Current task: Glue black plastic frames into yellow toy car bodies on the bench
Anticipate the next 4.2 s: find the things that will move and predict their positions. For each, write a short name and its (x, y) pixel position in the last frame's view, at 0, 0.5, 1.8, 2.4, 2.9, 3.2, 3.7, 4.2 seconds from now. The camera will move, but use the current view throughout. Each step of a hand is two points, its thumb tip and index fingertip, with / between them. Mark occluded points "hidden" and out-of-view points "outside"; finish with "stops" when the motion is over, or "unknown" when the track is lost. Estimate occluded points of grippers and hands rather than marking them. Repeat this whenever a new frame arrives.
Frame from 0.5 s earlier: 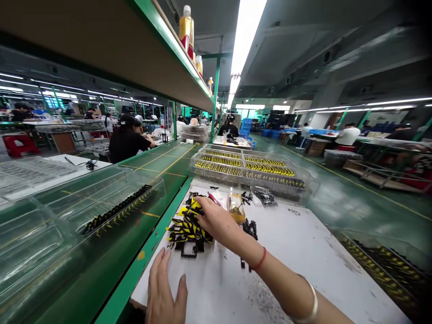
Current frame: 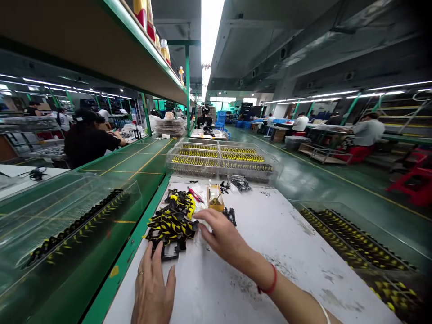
small white glue bottle: hidden hidden (207, 224) (230, 218) (256, 226) (256, 226) (266, 246) (280, 245)
yellow and black toy car body: hidden hidden hidden hidden (163, 216) (164, 211) (235, 253) (235, 266)
left hand: (169, 264)/(161, 242) (161, 267)/(155, 249) (155, 274)/(161, 260) (158, 273)/(164, 261) (160, 217)/(167, 209) (166, 205)/(168, 205) (233, 238)/(232, 241) (241, 270)/(225, 252)
right hand: (204, 222)/(195, 217) (225, 222)/(221, 215) (215, 225)/(212, 217) (225, 221)/(231, 223) (247, 225)/(250, 221) (250, 225)/(251, 223) (251, 246)/(249, 243) (268, 245)/(264, 244)

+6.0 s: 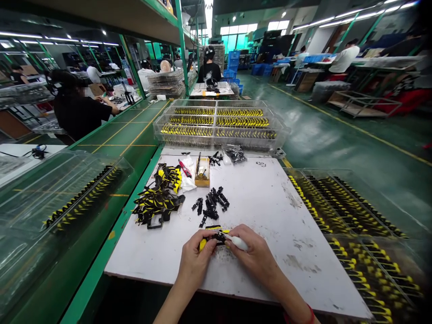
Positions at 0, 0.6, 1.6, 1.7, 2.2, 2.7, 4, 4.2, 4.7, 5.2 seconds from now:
small white glue bottle: (238, 243) (244, 263) (247, 261) (246, 260) (238, 244) (232, 240) (247, 231) (243, 235) stops
yellow and black toy car body: (214, 237) (222, 240) (224, 241) (224, 240) (218, 237) (216, 236) (220, 235) stops
black plastic frame: (220, 237) (223, 247) (225, 247) (225, 247) (220, 243) (217, 241) (221, 239) stops
left hand: (214, 238)/(216, 235) (210, 238)/(214, 228) (215, 243)/(219, 231) (215, 241)/(219, 230) (216, 230)/(219, 227) (213, 228)/(218, 227) (219, 235)/(215, 225) (220, 237)/(217, 226) (223, 239)/(220, 228) (217, 233)/(220, 227)
right hand: (230, 240)/(228, 240) (237, 251)/(232, 251) (237, 250)/(233, 248) (237, 250)/(233, 248) (233, 241)/(231, 244) (231, 239)/(228, 242) (236, 230)/(232, 226) (230, 238)/(228, 232) stops

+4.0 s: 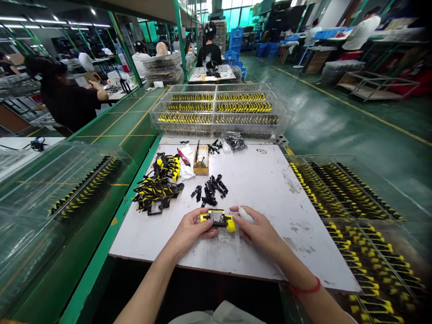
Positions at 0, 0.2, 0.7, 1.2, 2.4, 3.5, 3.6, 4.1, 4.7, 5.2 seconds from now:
small white glue bottle: (245, 215) (240, 219) (242, 221) (241, 218) (243, 218) (231, 211) (230, 211) (225, 212) (225, 193) (229, 208)
yellow and black toy car body: (218, 220) (218, 219) (219, 220) (219, 221) (221, 215) (216, 227) (216, 227) (214, 227) (202, 213) (202, 213)
left hand: (216, 220)/(213, 210) (217, 221)/(215, 211) (221, 223)/(218, 213) (215, 217)/(218, 213) (215, 226)/(221, 213) (218, 228)/(211, 211) (219, 231)/(206, 207) (213, 240)/(209, 217) (206, 224)/(193, 209) (208, 225)/(195, 210)
right hand: (233, 215)/(230, 211) (227, 222)/(226, 217) (229, 226)/(229, 220) (228, 223)/(227, 218) (227, 219)/(228, 215) (220, 211)/(224, 218) (219, 211)/(223, 218) (216, 210)/(220, 216) (216, 195)/(216, 187) (220, 204)/(220, 202)

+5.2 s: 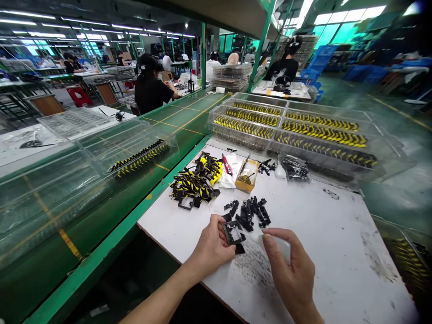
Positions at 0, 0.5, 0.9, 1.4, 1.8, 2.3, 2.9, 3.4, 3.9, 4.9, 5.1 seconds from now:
small white glue bottle: (279, 247) (272, 243) (270, 242) (269, 243) (272, 243) (269, 243) (289, 246) (281, 246) (280, 246) (292, 224) (285, 206)
right hand: (267, 236)/(265, 233) (259, 233)/(258, 231) (257, 230)/(256, 230) (256, 230)/(256, 230) (258, 230)/(258, 230) (255, 229)/(256, 230) (269, 233)/(270, 236) (264, 235)/(264, 238) (263, 236)/(263, 238) (294, 215)/(284, 217) (262, 199)/(271, 201)

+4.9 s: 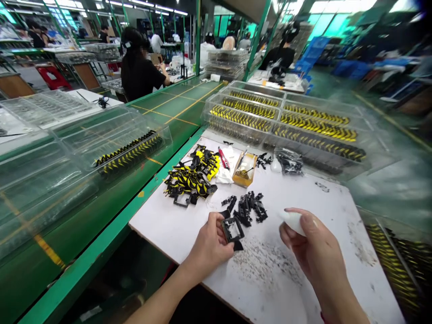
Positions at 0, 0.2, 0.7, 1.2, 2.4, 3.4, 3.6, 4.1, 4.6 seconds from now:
small white glue bottle: (294, 221) (287, 203) (271, 172) (286, 224) (280, 227) (259, 169) (259, 172) (275, 238) (316, 308)
yellow and black toy car body: (232, 229) (233, 228) (227, 225) (230, 227) (229, 226) (233, 227) (235, 227) (249, 255) (269, 282)
thin metal pick tool: (248, 170) (248, 170) (249, 169) (250, 213) (249, 220) (250, 165) (253, 167) (260, 178) (260, 178)
left hand: (233, 245)/(225, 221) (231, 244)/(224, 220) (228, 241)/(222, 218) (232, 241)/(223, 218) (233, 242)/(222, 218) (232, 240)/(222, 217) (235, 239)/(222, 216) (237, 256)/(249, 239) (239, 273)/(231, 235)
right hand: (297, 213)/(285, 213) (265, 196)/(272, 197) (258, 166)/(258, 165) (259, 208)/(261, 209) (255, 216)/(257, 216) (253, 165)/(251, 162) (250, 174)/(249, 164) (251, 231)/(250, 231) (283, 284)/(281, 278)

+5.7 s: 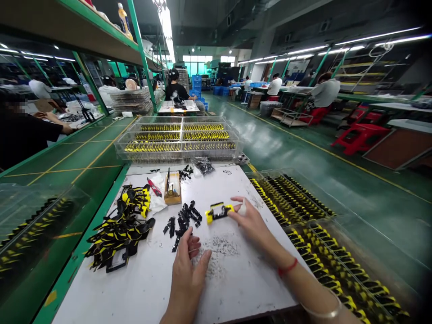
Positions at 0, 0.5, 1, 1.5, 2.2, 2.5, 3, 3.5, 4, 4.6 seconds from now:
small white glue bottle: (242, 210) (241, 188) (256, 199) (234, 210) (197, 229) (197, 228) (203, 251) (212, 266) (214, 268) (229, 267)
yellow and black toy car body: (219, 212) (223, 194) stops
yellow and black toy car body: hidden hidden (104, 223) (107, 240) (149, 287) (146, 292) (163, 256) (173, 259) (179, 261) (180, 264)
black plastic frame: hidden hidden hidden hidden (185, 230) (183, 232) (181, 249) (187, 257) (191, 257) (202, 265)
left hand: (206, 251)/(192, 231) (116, 275)/(116, 262) (97, 227)/(102, 223) (93, 236)/(99, 241) (151, 281)/(148, 260) (147, 284)/(142, 263) (167, 259)/(172, 251) (175, 258)/(177, 268) (181, 260)/(182, 262) (176, 264)/(177, 248)
right hand: (230, 212)/(231, 201) (229, 193)/(231, 192) (241, 196)/(242, 197) unknown

